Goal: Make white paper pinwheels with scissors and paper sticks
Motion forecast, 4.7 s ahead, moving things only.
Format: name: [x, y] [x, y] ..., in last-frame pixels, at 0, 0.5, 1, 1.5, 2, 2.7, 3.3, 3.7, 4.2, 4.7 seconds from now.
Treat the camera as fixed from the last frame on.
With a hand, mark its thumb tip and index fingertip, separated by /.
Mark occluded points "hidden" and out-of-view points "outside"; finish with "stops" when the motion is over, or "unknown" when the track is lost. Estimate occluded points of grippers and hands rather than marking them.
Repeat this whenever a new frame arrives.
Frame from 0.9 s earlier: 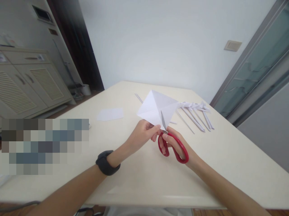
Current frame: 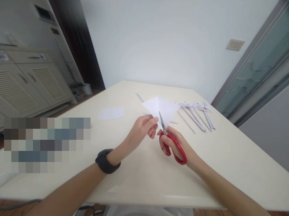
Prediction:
left hand: [158, 118]/[152, 132] [158, 122]/[153, 131] [157, 123]/[153, 132] [157, 125]/[152, 133] [157, 126]/[153, 133] [157, 126]/[152, 134] stops

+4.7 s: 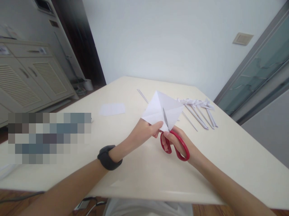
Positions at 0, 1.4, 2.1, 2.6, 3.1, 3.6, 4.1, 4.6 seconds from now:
red-handled scissors: [172, 137] [172, 136] [171, 137] [171, 137] [172, 137] [172, 136] [172, 137] [176, 129]
creased white paper square: [162, 109] [162, 111] [162, 111] [162, 111] [162, 111] [162, 112] [163, 112] [148, 104]
left hand: [160, 124]/[156, 133] [159, 120]/[155, 129] [159, 120]/[155, 129] [159, 121]/[156, 130] [159, 121]/[157, 129] [160, 121]/[157, 130] [160, 121]/[157, 129] [147, 109]/[147, 109]
right hand: [164, 133]/[159, 133] [166, 131]/[160, 136] [167, 131]/[160, 138] [167, 132]/[162, 139] [166, 132]/[163, 139] [166, 131]/[162, 139] [166, 131]/[163, 137] [172, 130]/[173, 125]

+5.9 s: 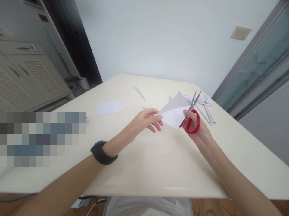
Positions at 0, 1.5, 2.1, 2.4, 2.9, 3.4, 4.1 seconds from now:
red-handled scissors: [192, 115] [170, 133] stops
creased white paper square: [174, 110] [155, 95] [153, 97] [154, 97] stops
left hand: [164, 119]/[164, 120] [157, 114]/[158, 127] [157, 115]/[156, 127] [157, 117]/[155, 128] [158, 117]/[157, 128] stops
right hand: [185, 111]/[186, 114] [161, 132]/[160, 129] [162, 130]/[159, 127] [162, 129]/[160, 127] [162, 129]/[160, 130] stops

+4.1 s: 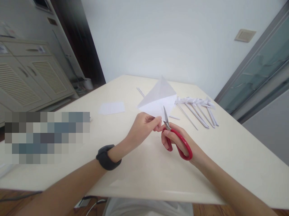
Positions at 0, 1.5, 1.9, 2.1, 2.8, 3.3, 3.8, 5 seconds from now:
creased white paper square: [159, 100] [160, 101] [159, 102] [161, 102] [162, 104] [156, 104] [162, 103] [161, 103]

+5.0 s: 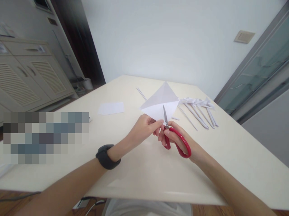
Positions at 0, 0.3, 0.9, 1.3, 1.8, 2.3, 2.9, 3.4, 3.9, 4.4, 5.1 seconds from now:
left hand: [164, 122]/[159, 136] [160, 118]/[157, 131] [160, 117]/[157, 130] [160, 117]/[158, 130] [159, 118]/[158, 129] [159, 118]/[159, 128] [158, 120]/[157, 129] [159, 121]/[156, 132] [158, 116]/[158, 124] [158, 118]/[157, 126] [157, 120]/[157, 127]
right hand: [166, 130]/[167, 132] [164, 132]/[166, 131] [168, 126]/[166, 129] [169, 125]/[165, 130] [169, 126]/[167, 132] [168, 128]/[163, 131] [166, 130]/[167, 135] [165, 131]/[169, 135] [165, 130]/[167, 135] [165, 130]/[167, 136] [165, 130]/[161, 131]

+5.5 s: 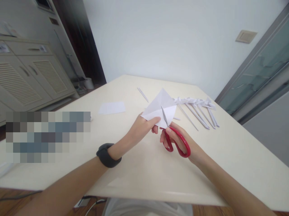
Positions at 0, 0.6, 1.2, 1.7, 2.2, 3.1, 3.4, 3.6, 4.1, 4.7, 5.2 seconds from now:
red-handled scissors: [173, 134] [173, 135] [173, 135] [173, 134] [173, 134] [173, 134] [173, 134] [173, 134] [173, 134] [171, 137] [185, 120]
creased white paper square: [161, 108] [161, 108] [162, 109] [162, 110] [163, 110] [162, 110] [163, 111] [162, 111] [162, 111] [137, 93] [160, 114]
left hand: [160, 120]/[159, 127] [160, 121]/[159, 128] [159, 122]/[160, 129] [160, 122]/[160, 129] [161, 122]/[160, 131] [162, 123]/[160, 133] [162, 123]/[161, 132] [161, 123]/[160, 132] [162, 123]/[160, 133] [144, 103]/[145, 106] [159, 121]/[165, 116]
right hand: [166, 130]/[161, 130] [167, 130]/[162, 131] [167, 130]/[162, 131] [166, 131]/[163, 132] [166, 130]/[163, 133] [167, 129]/[163, 134] [167, 129]/[163, 134] [167, 129]/[162, 134] [166, 129]/[163, 135] [165, 132]/[164, 136] [182, 115]/[178, 117]

